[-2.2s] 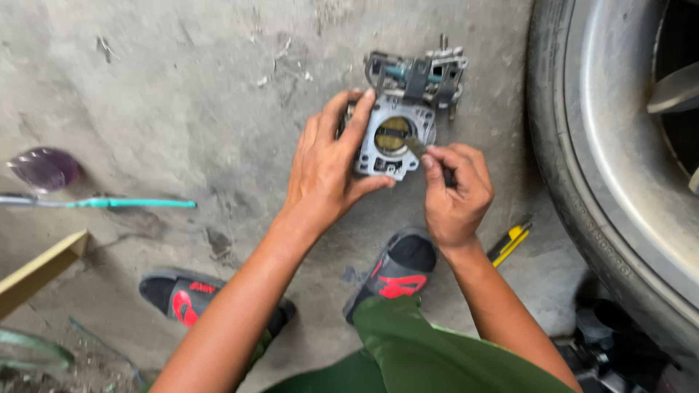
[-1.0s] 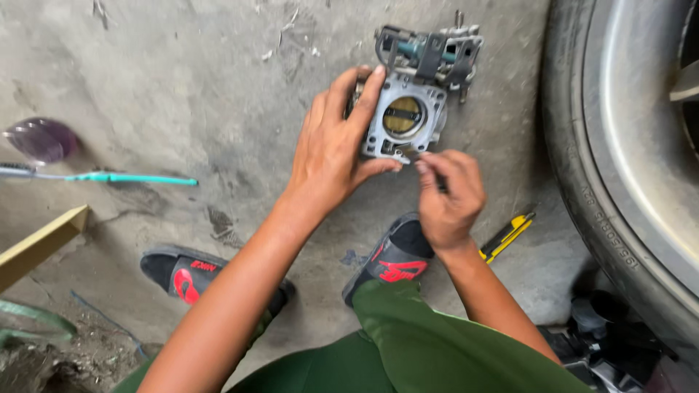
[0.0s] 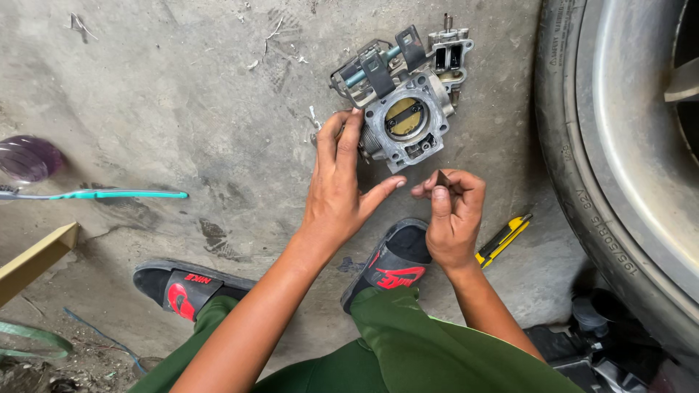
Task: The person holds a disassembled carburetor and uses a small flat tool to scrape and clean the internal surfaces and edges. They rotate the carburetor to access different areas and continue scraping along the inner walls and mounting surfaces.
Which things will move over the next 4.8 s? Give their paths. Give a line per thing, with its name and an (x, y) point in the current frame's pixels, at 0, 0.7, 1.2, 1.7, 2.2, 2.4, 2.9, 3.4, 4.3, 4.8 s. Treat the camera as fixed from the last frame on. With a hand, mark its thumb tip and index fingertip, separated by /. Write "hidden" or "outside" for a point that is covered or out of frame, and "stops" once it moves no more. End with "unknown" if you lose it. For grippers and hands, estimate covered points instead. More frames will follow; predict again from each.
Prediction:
flat metal scraper blade with red mark: (439, 183) (402, 181) (423, 170) (430, 164) (436, 171) (419, 174) (432, 166) (433, 165) (447, 150) (441, 165)
left hand: (401, 180)/(355, 110) (384, 141)/(329, 67) (384, 140)/(339, 72) (383, 136)/(339, 68) (382, 137)/(342, 69) (383, 139)/(342, 71) (387, 141)/(344, 70) (385, 142)/(346, 68) (387, 137)/(350, 62) (381, 154)/(344, 65)
right hand: (437, 191)/(444, 180) (397, 191)/(405, 181) (412, 180)/(419, 179) (424, 175)/(429, 169) (439, 180)/(444, 170) (423, 184)/(427, 172) (434, 177)/(437, 165) (437, 175)/(442, 165) (450, 160)/(453, 146) (443, 177)/(447, 168)

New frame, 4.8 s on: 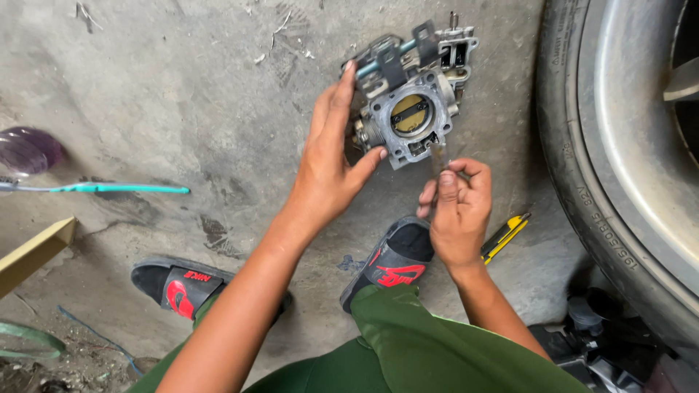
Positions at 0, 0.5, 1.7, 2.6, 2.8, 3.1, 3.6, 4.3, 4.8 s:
silver metal carburetor body: (404, 104) (406, 103) (412, 102) (412, 93) (413, 92) (412, 91) (409, 91) (403, 94) (403, 94)
flat metal scraper blade with red mark: (440, 164) (431, 154) (454, 148) (440, 112) (442, 112) (438, 112) (403, 126) (415, 143) (401, 151)
left hand: (382, 152)/(347, 63) (388, 153)/(342, 68) (375, 138)/(377, 47) (410, 158)/(352, 67) (407, 160)/(350, 67) (406, 160)/(351, 66) (403, 157)/(352, 65) stops
right hand: (441, 176)/(446, 167) (426, 170)/(440, 159) (467, 156)/(470, 149) (428, 115)/(457, 102) (428, 111)/(458, 100) (423, 112)/(449, 103) (400, 124)/(421, 120) (421, 149)/(430, 141) (406, 147)/(408, 144)

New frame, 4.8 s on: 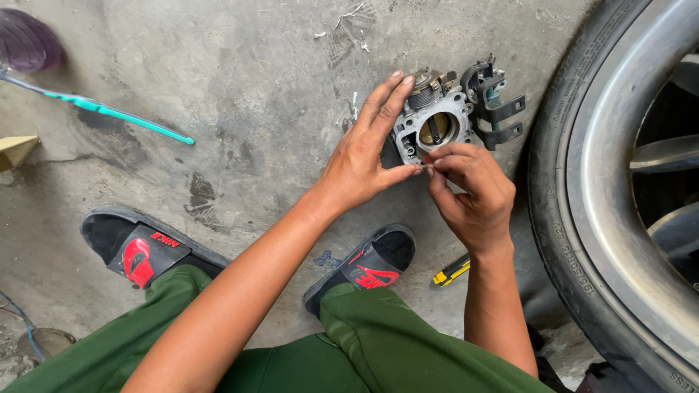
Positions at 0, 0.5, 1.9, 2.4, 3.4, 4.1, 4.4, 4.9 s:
flat metal scraper blade with red mark: (428, 166) (426, 145) (429, 162) (427, 152) (454, 161) (432, 167) (431, 173) (422, 174)
left hand: (417, 175)/(410, 78) (417, 175)/(410, 78) (418, 176)/(409, 80) (417, 175)/(408, 78) (412, 156)/(401, 145) (407, 139)/(400, 130) (406, 131)/(400, 133) (383, 108)/(389, 82)
right hand: (432, 165)/(439, 161) (431, 149)/(441, 146) (435, 162)/(442, 158) (434, 153)/(443, 152) (458, 152)/(472, 153) (440, 157)/(453, 159) (439, 166)/(452, 164) (426, 168)/(442, 167)

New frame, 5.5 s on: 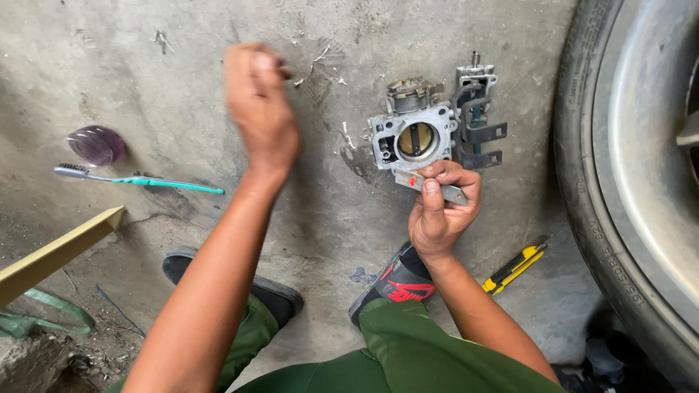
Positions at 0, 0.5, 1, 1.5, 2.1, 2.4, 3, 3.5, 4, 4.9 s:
flat metal scraper blade with red mark: (428, 187) (427, 185) (426, 183) (442, 163) (444, 139) (443, 138) (432, 144) (440, 143) (436, 144) (425, 135)
left hand: (275, 42)/(287, 62) (414, 127)/(386, 90) (341, 63)/(351, 92) (386, 154)/(379, 144) (400, 166)/(390, 154) stops
right hand: (430, 175)/(447, 171) (430, 171)/(447, 169) (427, 168)/(446, 164) (458, 171)/(471, 166) (441, 154)/(453, 137) (444, 152)/(452, 136) (442, 156)/(448, 140) (443, 159)/(449, 143) (440, 160)/(446, 144) (434, 147)/(432, 133)

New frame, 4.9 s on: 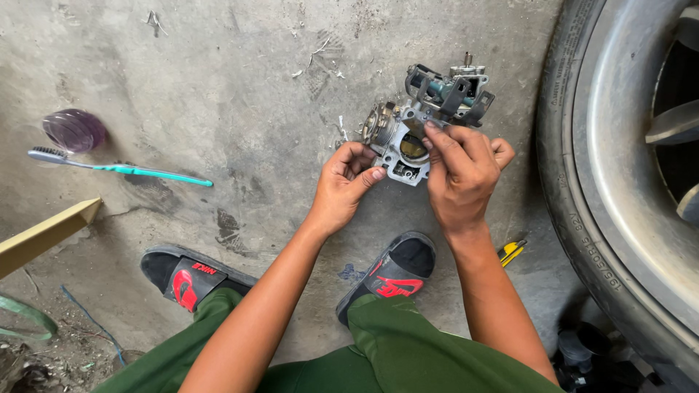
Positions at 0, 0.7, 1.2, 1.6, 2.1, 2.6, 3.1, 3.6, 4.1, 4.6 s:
silver metal carburetor body: (418, 132) (419, 132) (420, 132) (423, 130) (420, 129) (425, 126) (385, 114) (374, 189) (397, 212) (371, 188)
flat metal scraper blade with red mark: (417, 130) (411, 141) (408, 142) (409, 144) (408, 166) (479, 157) (445, 158) (480, 187) (476, 213) (421, 259)
left hand: (394, 160)/(383, 143) (396, 159)/(386, 141) (327, 123)/(384, 133) (339, 129)/(381, 138) (383, 165)/(374, 148) (444, 181)/(394, 89) (400, 157)/(358, 78) (367, 246)/(356, 145) (404, 277)/(379, 168) (401, 242)/(334, 152)
right hand: (426, 143)/(425, 128) (425, 153)/(413, 138) (415, 163)/(403, 151) (426, 152)/(414, 140) (434, 171)/(426, 158) (488, 140)/(477, 135) (455, 137)/(442, 132) (490, 192)/(496, 183) (475, 223)/(502, 208) (391, 241)/(411, 218)

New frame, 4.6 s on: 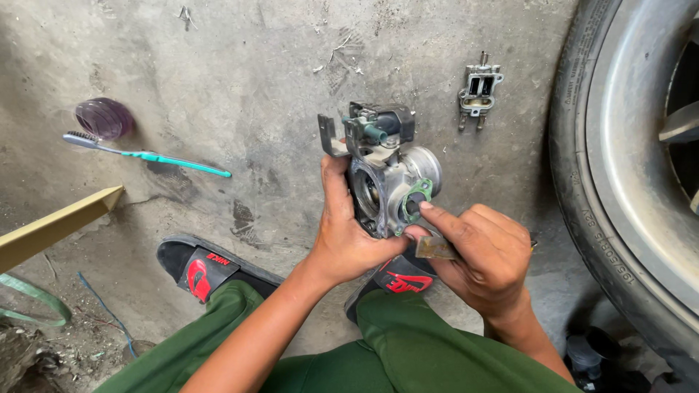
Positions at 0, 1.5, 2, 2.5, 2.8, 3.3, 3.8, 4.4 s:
silver metal carburetor body: (388, 180) (400, 195) (401, 205) (401, 207) (401, 207) (408, 215) (409, 218) (408, 213)
flat metal scraper blade with red mark: (437, 248) (440, 245) (436, 252) (435, 256) (434, 254) (448, 255) (442, 263) (464, 220)
left hand: (416, 234)/(354, 144) (413, 256)/(379, 159) (416, 263)/(380, 164) (428, 277)/(375, 161) (427, 274)/(377, 163) (423, 277)/(392, 172) (414, 288)/(392, 181) (418, 274)/(391, 170)
right hand: (407, 231)/(428, 207) (435, 253)/(450, 221) (431, 259)/(441, 227) (432, 265)/(444, 233) (431, 264)/(446, 231) (437, 264)/(455, 229) (431, 275)/(444, 237) (488, 238)/(469, 214)

